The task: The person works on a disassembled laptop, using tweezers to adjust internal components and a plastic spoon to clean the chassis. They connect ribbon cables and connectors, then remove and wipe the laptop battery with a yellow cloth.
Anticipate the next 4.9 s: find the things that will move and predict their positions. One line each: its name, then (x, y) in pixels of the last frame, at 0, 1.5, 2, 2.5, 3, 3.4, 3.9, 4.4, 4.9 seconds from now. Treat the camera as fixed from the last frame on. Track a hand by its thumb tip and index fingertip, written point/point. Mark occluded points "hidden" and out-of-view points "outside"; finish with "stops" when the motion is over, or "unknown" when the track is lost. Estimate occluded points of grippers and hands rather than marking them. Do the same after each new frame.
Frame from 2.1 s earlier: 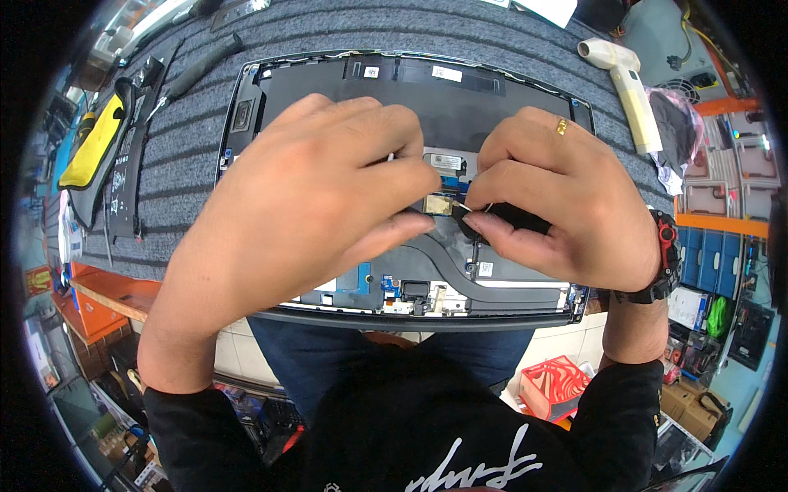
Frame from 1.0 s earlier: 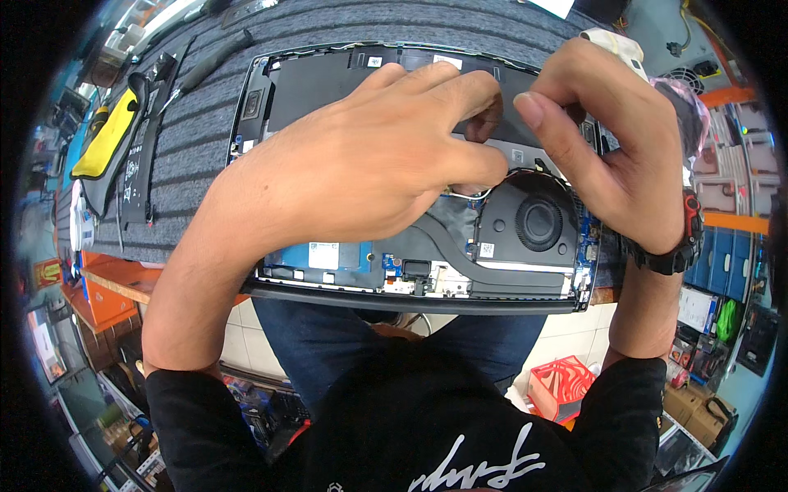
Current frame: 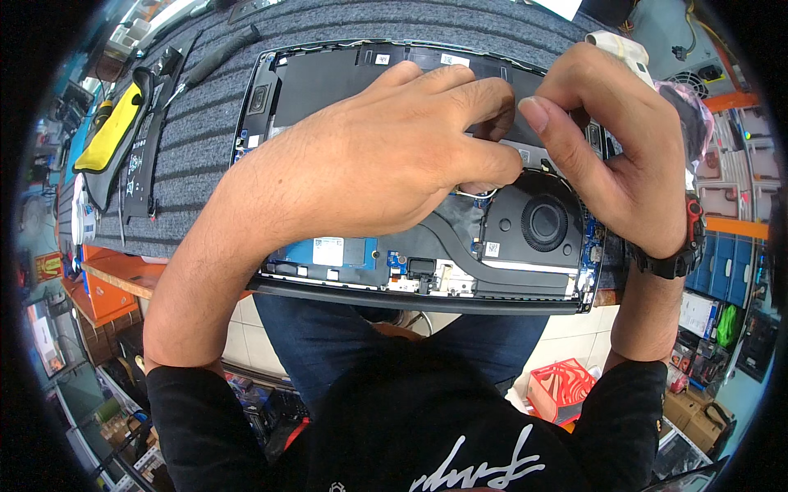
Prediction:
thin white antenna wire: (478, 196) (478, 194) (481, 204) (479, 204) (476, 204) (471, 205) (465, 207) stops
thin black antenna wire: hidden hidden hidden (482, 190) (473, 186) (464, 187) stops
left hand: (457, 174)/(475, 175) (440, 180)/(465, 177) (434, 192)/(462, 178) (432, 193)/(464, 169) (426, 200)/(448, 162) (424, 200)/(444, 162) (423, 202)/(442, 168) (424, 199)/(444, 164) (419, 199)/(437, 174)
right hand: (531, 117)/(545, 115) (529, 119)/(545, 116) (521, 187)/(524, 161) (519, 192)/(514, 162) (505, 195)/(496, 170) (495, 203)/(489, 172) (488, 200)/(478, 172) (495, 200)/(496, 183) (497, 199)/(506, 185)

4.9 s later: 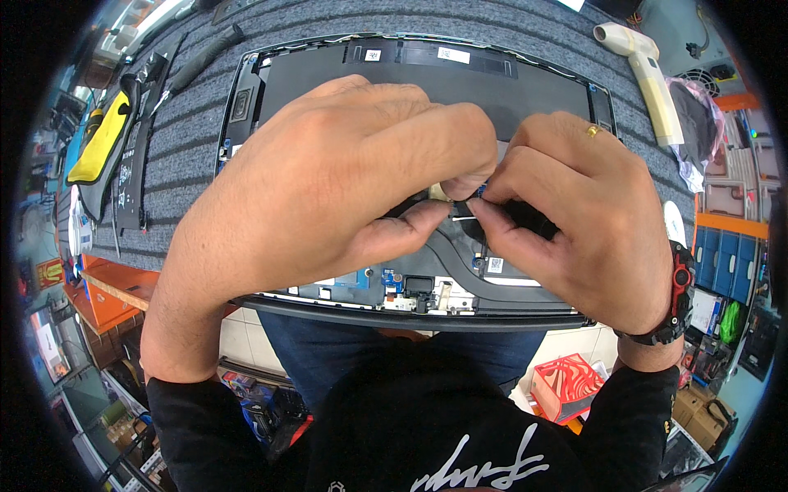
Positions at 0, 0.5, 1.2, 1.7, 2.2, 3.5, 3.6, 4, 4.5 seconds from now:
thin black antenna wire: (465, 202) (464, 202) (464, 202) (464, 202) hidden (462, 183) stops
left hand: (415, 208)/(434, 184) (417, 208)/(435, 185) (418, 210)/(436, 195) (420, 207)/(437, 183) (420, 213)/(440, 193) (417, 200)/(451, 159) (415, 199)/(448, 160) (433, 200)/(453, 162) (431, 207)/(450, 161)
right hand: (499, 207)/(510, 195) (496, 207)/(498, 191) (500, 210)/(506, 193) (507, 213)/(493, 191) (505, 214)/(508, 194) (505, 208)/(487, 184) (503, 207)/(490, 186) (491, 198)/(482, 179) (498, 201)/(481, 178)

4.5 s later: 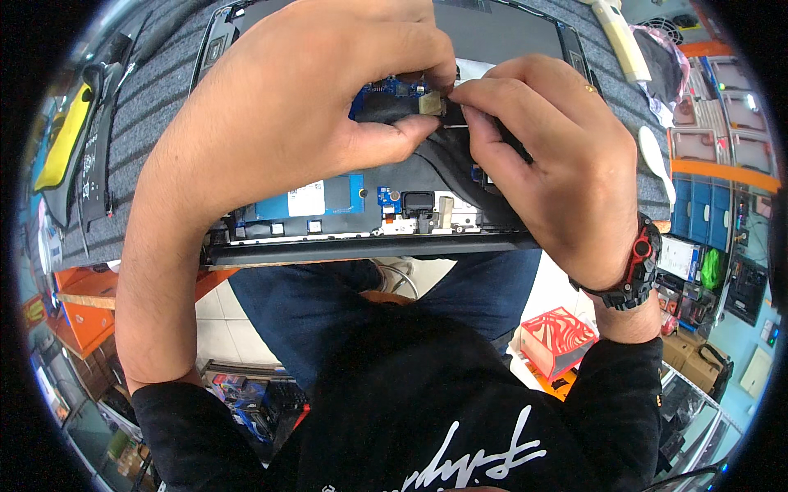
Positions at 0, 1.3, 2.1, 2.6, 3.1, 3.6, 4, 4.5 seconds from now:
right hand: (486, 119)/(468, 94) (492, 133)/(464, 102) stops

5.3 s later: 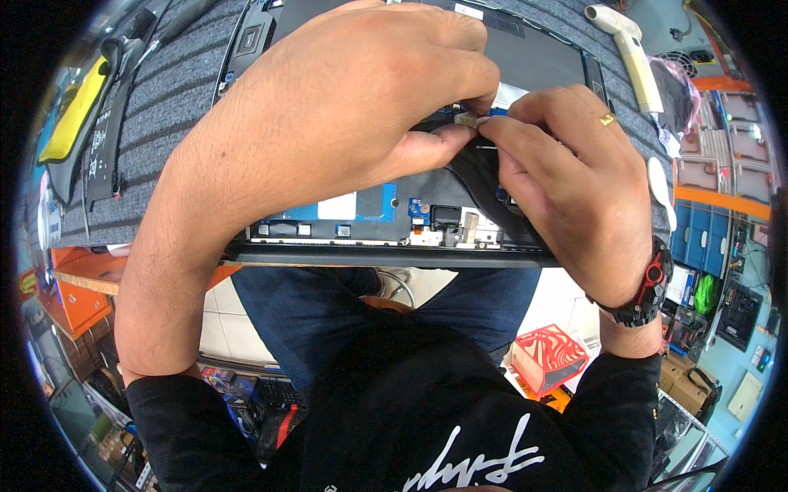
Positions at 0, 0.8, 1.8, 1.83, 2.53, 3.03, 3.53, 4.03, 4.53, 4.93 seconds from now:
thin black antenna wire: hidden (480, 120) (477, 121) (478, 122) (489, 132) (494, 126) (493, 126) (492, 126) (493, 125) (499, 125)
left hand: (453, 130)/(461, 97) (433, 133)/(457, 96) (433, 133)/(460, 97) (432, 134)/(459, 97) (439, 135)/(461, 102) (441, 125)/(456, 96) (441, 125)/(457, 96) (438, 129)/(451, 100) (443, 128)/(458, 101) (450, 132)/(469, 102)
right hand: (516, 158)/(492, 126) (525, 156)/(503, 127) (520, 151)/(496, 122) (520, 151)/(496, 122) (482, 118)/(495, 112) (501, 114)/(530, 120) (495, 113)/(523, 116) (496, 111)/(523, 115) (491, 113)/(516, 115) (529, 118)/(529, 97)

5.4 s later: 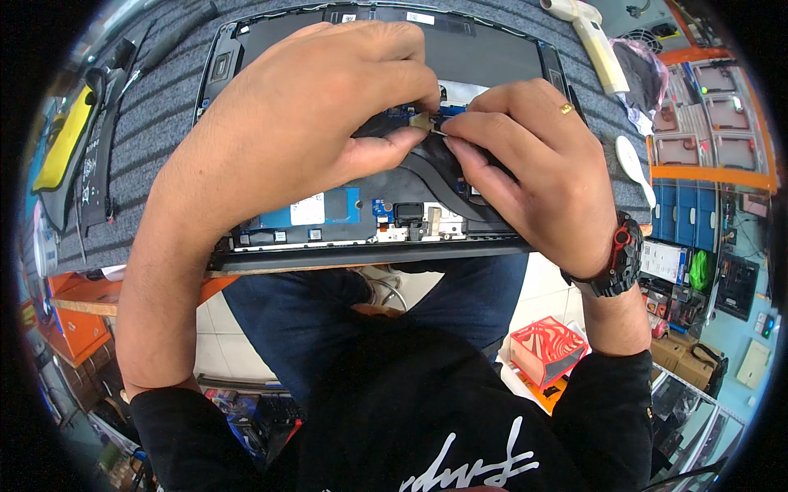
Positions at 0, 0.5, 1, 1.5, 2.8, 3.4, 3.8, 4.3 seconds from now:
left hand: (396, 133)/(415, 99) (401, 128)/(414, 96) (416, 131)/(416, 100) (412, 129)/(406, 103) (419, 133)/(413, 103) stops
right hand: (468, 150)/(456, 126) (478, 148)/(458, 127) (473, 145)/(455, 121) (475, 150)/(460, 125) (484, 155)/(458, 129) stops

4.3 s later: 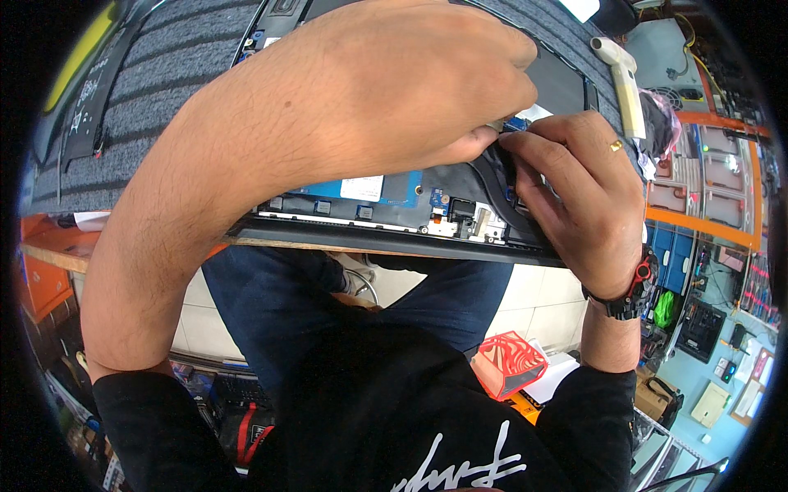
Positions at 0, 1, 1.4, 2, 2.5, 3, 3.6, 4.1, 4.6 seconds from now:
small wireless card with beige pad: (495, 125) (494, 124) (493, 125) (493, 124) (491, 124) (485, 123) (477, 129) stops
thin white antenna wire: hidden hidden (500, 136) (501, 138) (501, 139) (500, 140) (516, 150) stops
left hand: (481, 135)/(484, 102) (480, 133)/(479, 103) (485, 133)/(479, 104) (482, 132)/(477, 103) (469, 122)/(491, 96) (453, 125)/(477, 102) (422, 111)/(471, 92) (406, 148)/(474, 140) (417, 158)/(489, 144)
right hand: (529, 169)/(515, 137) (530, 172)/(512, 138) (528, 173)/(513, 140) (535, 166)/(517, 134) (527, 157)/(512, 129) (519, 159)/(513, 135) (600, 67)/(594, 48) (606, 86)/(599, 67) (600, 89)/(592, 69)

